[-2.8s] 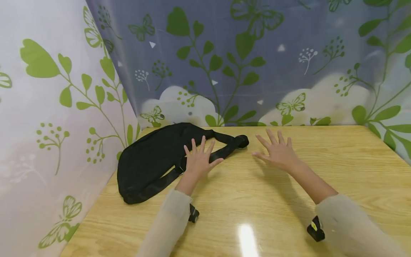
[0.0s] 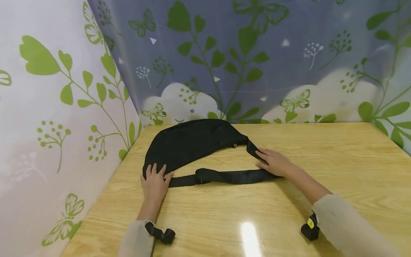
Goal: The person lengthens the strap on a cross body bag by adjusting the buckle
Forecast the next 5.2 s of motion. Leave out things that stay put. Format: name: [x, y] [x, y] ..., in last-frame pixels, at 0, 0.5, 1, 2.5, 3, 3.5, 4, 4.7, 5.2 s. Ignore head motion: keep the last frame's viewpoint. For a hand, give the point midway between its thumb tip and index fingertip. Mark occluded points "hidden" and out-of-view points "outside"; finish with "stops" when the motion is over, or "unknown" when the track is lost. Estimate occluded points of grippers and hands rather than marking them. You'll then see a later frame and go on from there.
black crossbody bag: [190, 141] [213, 140] [216, 140] [246, 141] stops
left hand: [171, 166] [187, 161] [191, 162] [218, 157] [279, 194] [268, 201] [228, 175] [265, 178] [272, 173]

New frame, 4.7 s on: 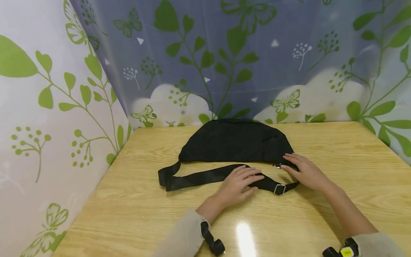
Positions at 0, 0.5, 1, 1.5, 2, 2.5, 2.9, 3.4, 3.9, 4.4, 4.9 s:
left hand: [257, 180] [263, 174] [248, 164] [247, 163] [244, 161] [243, 159] [241, 157] [242, 157] [246, 155] [250, 156] [245, 156]
right hand: [279, 160] [276, 158] [253, 168] [252, 166] [253, 164] [254, 163] stops

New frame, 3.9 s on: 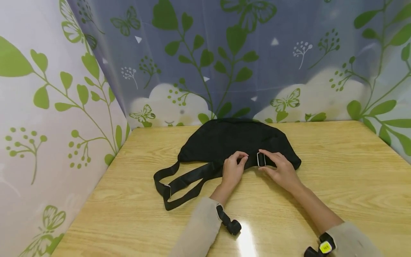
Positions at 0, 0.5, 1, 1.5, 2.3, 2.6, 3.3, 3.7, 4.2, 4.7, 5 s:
left hand: [246, 155] [250, 156] [245, 156] [249, 155] [247, 155] [248, 157] [248, 160] [252, 162] stops

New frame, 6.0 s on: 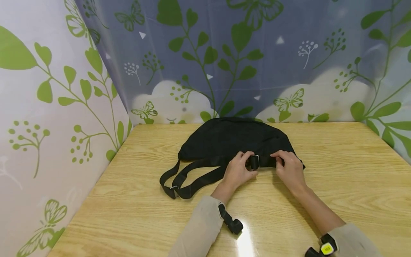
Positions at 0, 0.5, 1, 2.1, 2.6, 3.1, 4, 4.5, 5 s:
left hand: [253, 161] [256, 163] [253, 159] [253, 158] [251, 156] [243, 154] [250, 155] [247, 156] [250, 156]
right hand: [271, 156] [260, 159] [267, 155] [255, 165] [257, 162] stops

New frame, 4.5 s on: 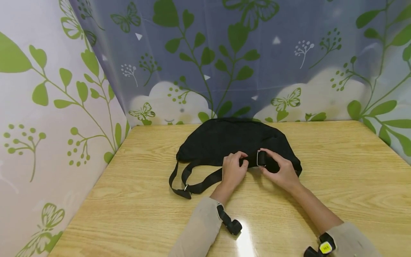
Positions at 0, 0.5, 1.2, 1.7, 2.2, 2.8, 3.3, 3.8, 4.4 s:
left hand: [245, 156] [249, 156] [247, 155] [247, 156] [252, 162] stops

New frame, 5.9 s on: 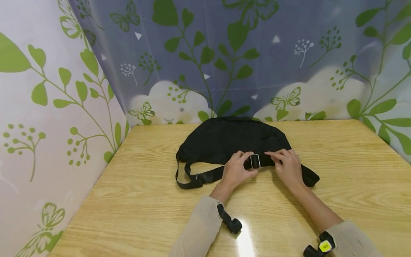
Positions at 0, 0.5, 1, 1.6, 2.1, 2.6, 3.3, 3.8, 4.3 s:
left hand: [253, 160] [252, 160] [250, 159] [244, 157] [247, 156] [245, 156] [246, 156] [247, 156] [252, 161]
right hand: [266, 154] [259, 157] [254, 162] stops

